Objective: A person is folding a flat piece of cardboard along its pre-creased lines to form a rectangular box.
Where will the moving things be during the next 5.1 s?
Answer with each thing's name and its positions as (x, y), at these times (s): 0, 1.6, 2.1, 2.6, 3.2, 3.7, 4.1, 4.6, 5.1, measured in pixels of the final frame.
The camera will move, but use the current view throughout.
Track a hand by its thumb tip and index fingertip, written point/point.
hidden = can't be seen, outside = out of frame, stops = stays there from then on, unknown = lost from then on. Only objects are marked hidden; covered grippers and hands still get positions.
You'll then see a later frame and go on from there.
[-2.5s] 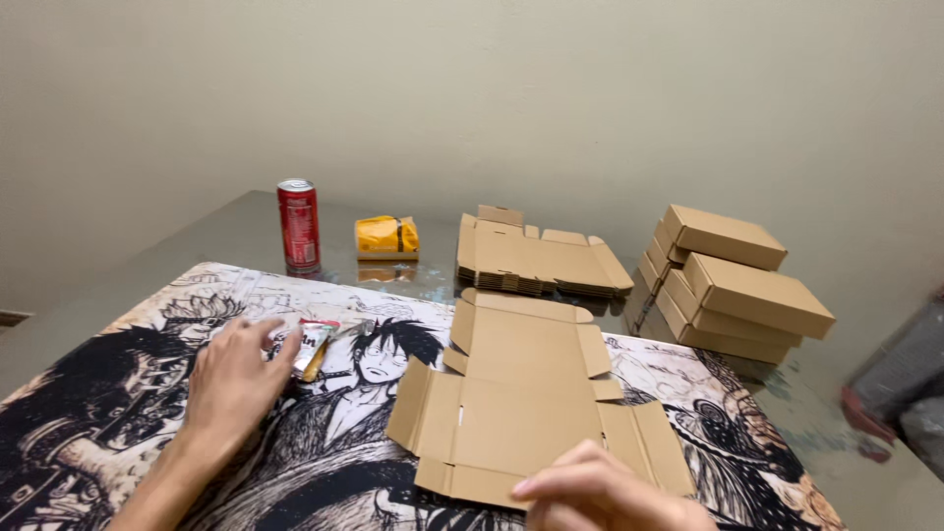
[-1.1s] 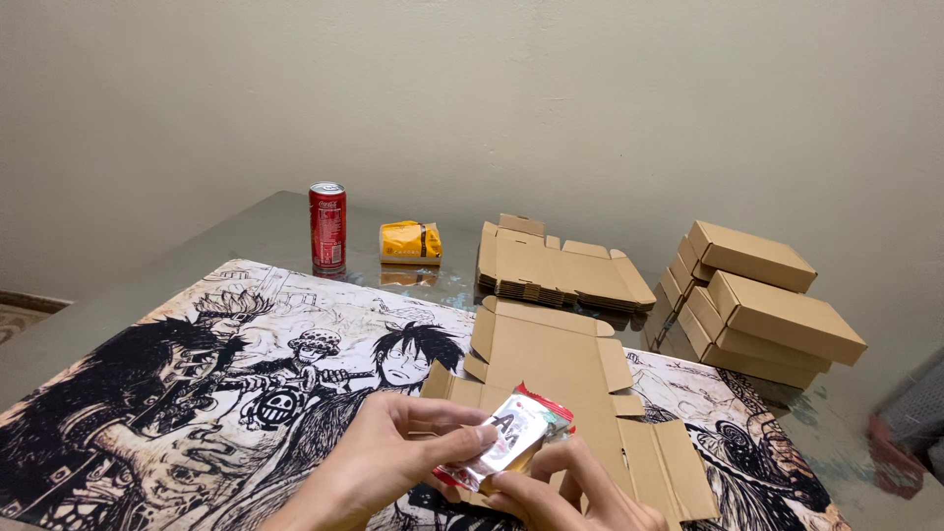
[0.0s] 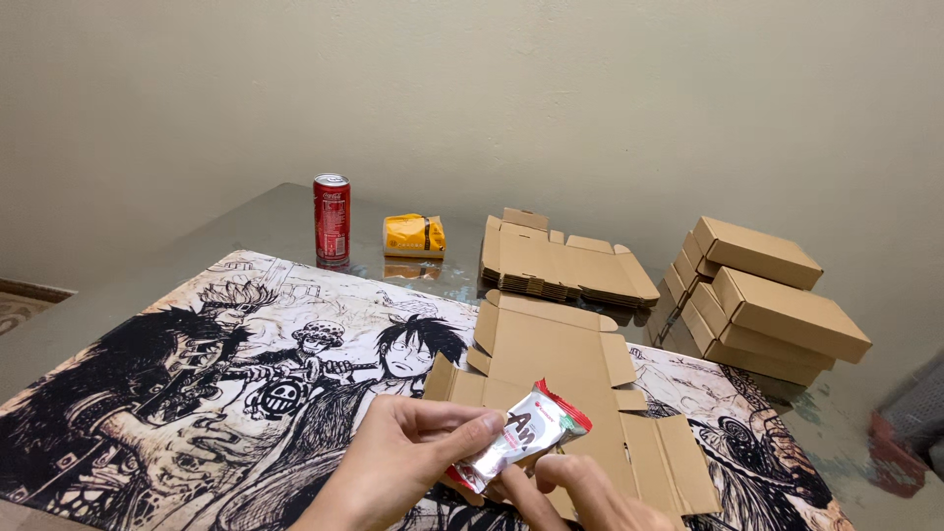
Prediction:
silver and red snack packet: (519, 435) (418, 366) (367, 353) (315, 333) (317, 342) (314, 336) (325, 288) (354, 300) (308, 295)
left hand: (500, 428)/(512, 431) (396, 366)/(399, 364) (353, 353)/(353, 352) (305, 320)/(285, 297) (255, 260)/(238, 206) (316, 327)/(293, 299) (311, 306)/(323, 299) (355, 312)/(371, 312) (302, 326)/(307, 305)

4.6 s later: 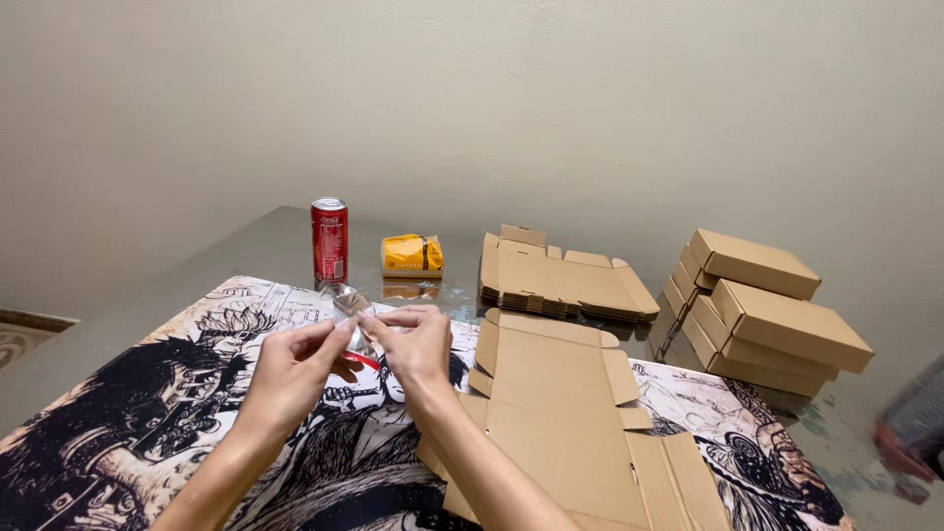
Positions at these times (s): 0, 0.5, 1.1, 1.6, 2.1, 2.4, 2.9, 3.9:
silver and red snack packet: (351, 322) (305, 318) (291, 359) stops
flat die-cut cardboard box blank: (553, 410) (553, 410) (553, 410) (553, 410) (553, 410) (558, 412) (575, 436) (552, 443)
left hand: (352, 335)/(369, 334) (299, 350)/(304, 328) (456, 399)/(447, 295) unknown
right hand: (360, 322)/(370, 323) (391, 313)/(391, 304) (455, 288)/(451, 283) (236, 391)/(154, 355) (524, 359)/(490, 325) (629, 351)/(624, 326) (584, 365)/(598, 336) (578, 376)/(605, 346)

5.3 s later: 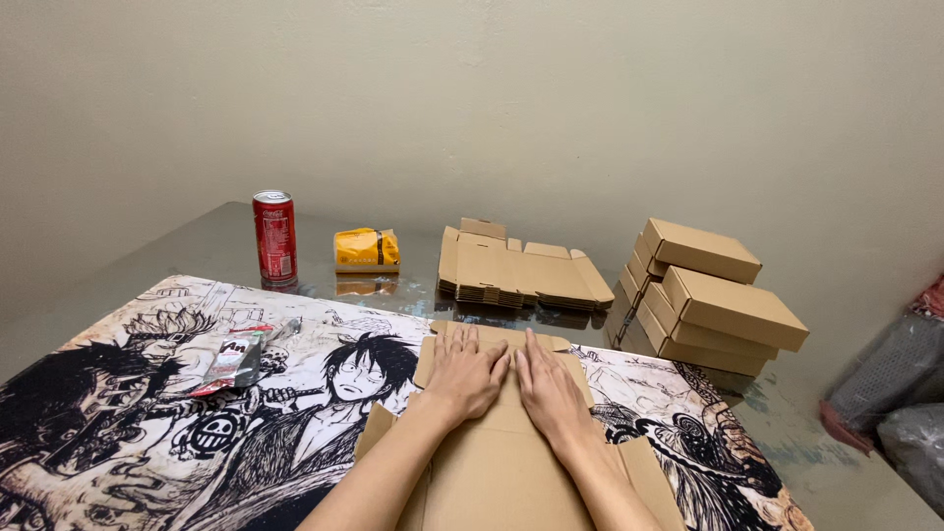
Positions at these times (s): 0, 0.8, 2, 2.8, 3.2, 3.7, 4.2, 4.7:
flat die-cut cardboard box blank: (501, 425) (498, 416) (496, 414) (505, 408) (502, 405) (506, 396) stops
left hand: (510, 364)/(507, 346) (496, 352)/(473, 365) (494, 360)/(473, 336) (494, 380)/(476, 372) (479, 369)/(463, 382) (479, 384)/(461, 388) (475, 395)/(462, 399) (483, 400)/(457, 402)
right hand: (518, 363)/(532, 333) (526, 366)/(551, 345) (512, 380)/(545, 356) (523, 386)/(546, 361) (524, 386)/(547, 363) (531, 385)/(546, 375) (534, 396)/(549, 381) (532, 396)/(546, 377)

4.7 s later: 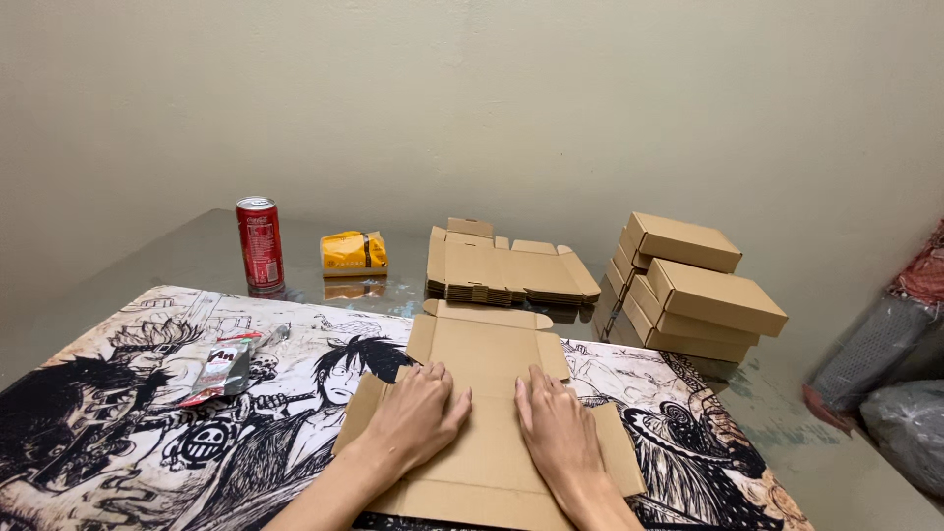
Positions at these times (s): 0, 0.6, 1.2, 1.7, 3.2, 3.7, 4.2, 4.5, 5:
left hand: (471, 399)/(446, 403) (490, 416)/(467, 376) (505, 413)/(495, 396) (499, 414)/(494, 394) (494, 407)/(486, 411) (487, 410)/(469, 386) (492, 435)/(472, 381) stops
right hand: (520, 394)/(533, 374) (516, 395)/(523, 378) (510, 397)/(516, 377) (509, 398)/(513, 378) (507, 399)/(507, 380) (521, 399)/(535, 380) (511, 404)/(525, 374) (507, 402)/(524, 375) (499, 407)/(506, 381)

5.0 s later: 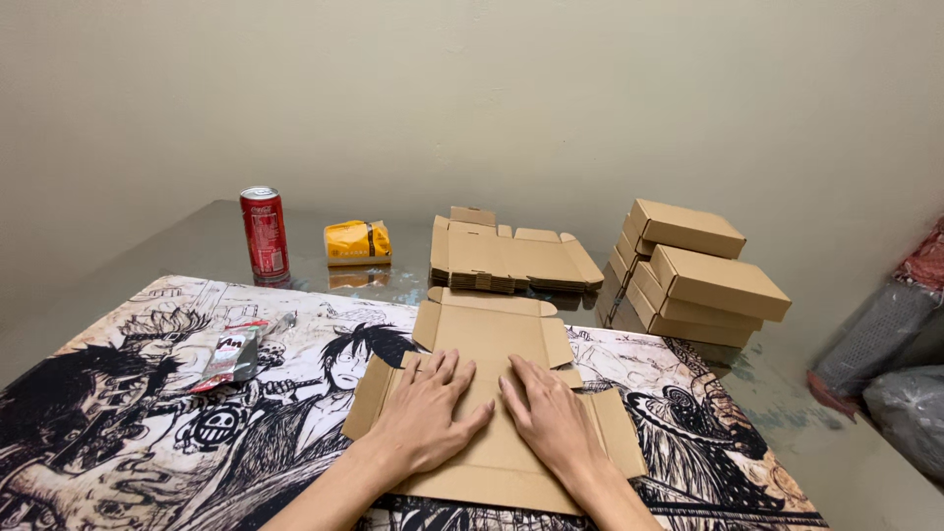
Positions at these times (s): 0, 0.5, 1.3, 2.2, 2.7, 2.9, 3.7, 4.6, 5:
left hand: (494, 413)/(474, 368) (474, 405)/(465, 363) (410, 420)/(422, 381) (402, 432)/(393, 431) (426, 487)/(404, 389) (435, 500)/(404, 390) (445, 509)/(455, 465) (454, 495)/(464, 479) (456, 506)/(462, 476)
right hand: (502, 391)/(510, 366) (537, 405)/(545, 372) (575, 423)/(573, 382) (594, 441)/(592, 390) (562, 486)/(586, 399) (553, 478)/(582, 401) (524, 489)/(517, 423) (587, 438)/(589, 404) (566, 456)/(581, 405)

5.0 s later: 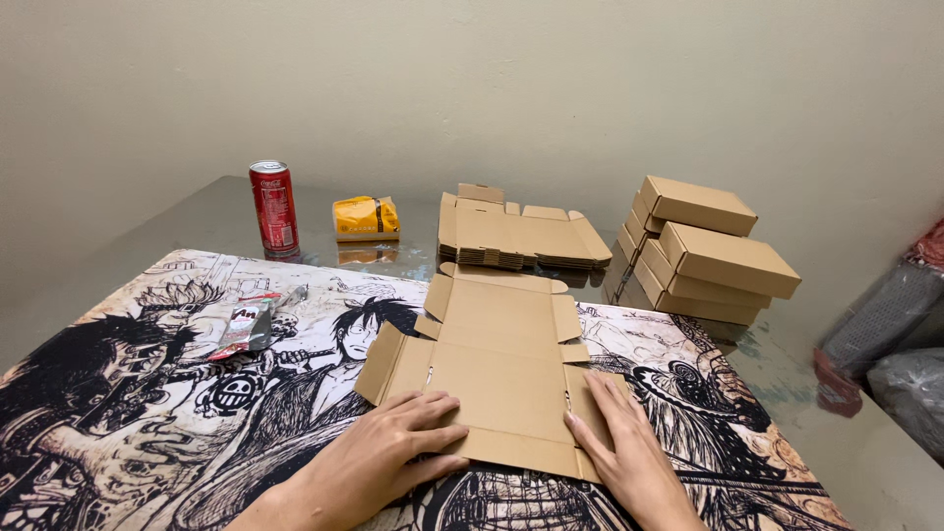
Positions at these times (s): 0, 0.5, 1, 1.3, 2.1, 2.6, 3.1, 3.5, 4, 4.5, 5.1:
flat die-cut cardboard box blank: (499, 354) (501, 357) (515, 373) (521, 378) (507, 359) (532, 317) (517, 390) (519, 366) (518, 355) (521, 346) (518, 347)
left hand: (464, 471)/(469, 444) (465, 476)/(442, 465) (442, 485)/(456, 460) (417, 453)/(455, 449) (362, 360)/(379, 344) (373, 346)/(359, 330) (415, 426)/(393, 335) (427, 422)/(423, 383) (425, 422)/(409, 379) (425, 421)/(417, 382) (426, 423)/(419, 385)
right hand: (571, 427)/(585, 379) (583, 412)/(593, 371) (637, 385)/(615, 381) (634, 385)/(608, 387) (781, 407)/(742, 388) (765, 410)/(755, 410) (680, 378)/(647, 386) (626, 406)/(622, 372) (675, 428)/(658, 408) (659, 425)/(647, 406) (655, 424)/(647, 401)

